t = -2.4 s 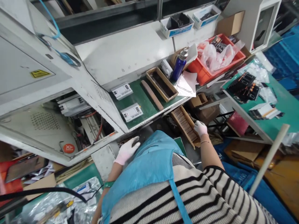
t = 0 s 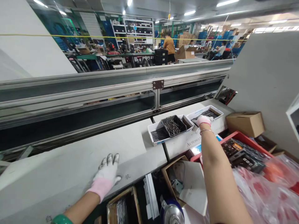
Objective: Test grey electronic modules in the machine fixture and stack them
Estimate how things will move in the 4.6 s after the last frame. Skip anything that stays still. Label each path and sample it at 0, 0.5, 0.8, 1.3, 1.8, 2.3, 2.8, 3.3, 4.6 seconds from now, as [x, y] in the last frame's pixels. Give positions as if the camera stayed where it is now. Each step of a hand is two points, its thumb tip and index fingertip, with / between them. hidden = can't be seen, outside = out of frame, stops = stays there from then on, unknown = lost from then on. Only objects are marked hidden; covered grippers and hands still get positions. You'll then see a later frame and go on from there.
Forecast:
bunch of thin black strips: hidden hidden hidden [199, 116] [190, 155] hidden hidden hidden hidden
left hand: [115, 175]/[116, 156] [115, 175]/[117, 156] [115, 175]/[117, 156] [116, 176]/[117, 156] [127, 185]/[123, 159] unknown

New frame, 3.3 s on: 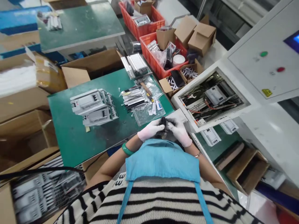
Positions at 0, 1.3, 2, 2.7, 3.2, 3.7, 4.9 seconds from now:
bunch of thin black strips: [164, 123] [156, 118] [153, 118] [154, 118] [154, 118] [154, 120] [164, 120]
left hand: [168, 128]/[168, 124] [156, 121]/[161, 119] [153, 121]/[159, 118] [154, 121]/[160, 119] [154, 122]/[159, 121] [154, 120]/[160, 121] [159, 119]/[160, 119]
right hand: [166, 124]/[165, 121] [156, 117]/[155, 116] [153, 116]/[152, 116] [152, 117]/[152, 116] [152, 118]/[151, 117] [154, 117]/[152, 117] [169, 114]/[167, 117]

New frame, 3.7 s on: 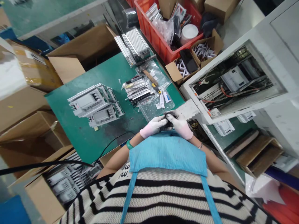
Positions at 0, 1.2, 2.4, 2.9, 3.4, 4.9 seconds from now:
bunch of thin black strips: [167, 118] [177, 114] [204, 105] [204, 106] [212, 106] hidden
left hand: [169, 120]/[174, 118] [171, 115]/[171, 114] [168, 115]/[169, 114] [169, 115]/[168, 115] [172, 116]/[171, 115] [182, 114]/[179, 116]
right hand: [167, 115]/[164, 115] [182, 107]/[179, 111] [203, 107]/[204, 104] [206, 108]/[205, 107] [212, 106]/[210, 104] [198, 103]/[200, 103]

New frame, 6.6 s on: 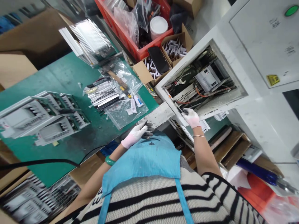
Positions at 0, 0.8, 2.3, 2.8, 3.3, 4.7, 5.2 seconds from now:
left hand: [150, 125]/[151, 125] [154, 151]/[152, 153] unknown
right hand: [183, 113]/[183, 110] [155, 151]/[153, 148] unknown

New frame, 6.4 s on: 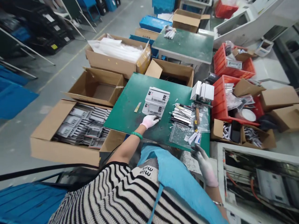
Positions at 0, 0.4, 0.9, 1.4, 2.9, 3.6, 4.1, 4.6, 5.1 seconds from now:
left hand: [160, 120]/[158, 119] [146, 107]/[140, 100] [149, 108]/[146, 102] [149, 108]/[146, 102] [152, 108]/[149, 89] [155, 104]/[164, 88] [162, 101]/[165, 84] [135, 109]/[132, 105] [140, 110]/[137, 107]
right hand: [196, 152]/[194, 145] [169, 126]/[173, 118] [157, 113]/[164, 108] [157, 113]/[163, 108] [170, 134]/[175, 129] [177, 147]/[182, 141] [173, 141]/[173, 137] [169, 125]/[167, 126] [185, 120]/[184, 117]

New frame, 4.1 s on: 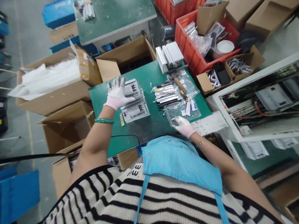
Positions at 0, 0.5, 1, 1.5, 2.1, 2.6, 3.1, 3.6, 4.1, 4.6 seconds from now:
left hand: [134, 99]/[123, 79] [119, 124]/[114, 122] [126, 120]/[121, 120] [148, 130]/[147, 122] [158, 104]/[153, 101] [164, 97]/[158, 92] [171, 97]/[169, 90] [181, 116]/[181, 115] [207, 131]/[201, 129] [239, 138]/[231, 133]
right hand: [173, 125]/[171, 121] [160, 114]/[159, 115] [171, 98]/[168, 96] [152, 131]/[150, 123] [165, 102]/[163, 103] [209, 136]/[208, 133] [214, 147]/[213, 143] [223, 152]/[227, 151] [242, 144]/[256, 140] [246, 152]/[260, 145]

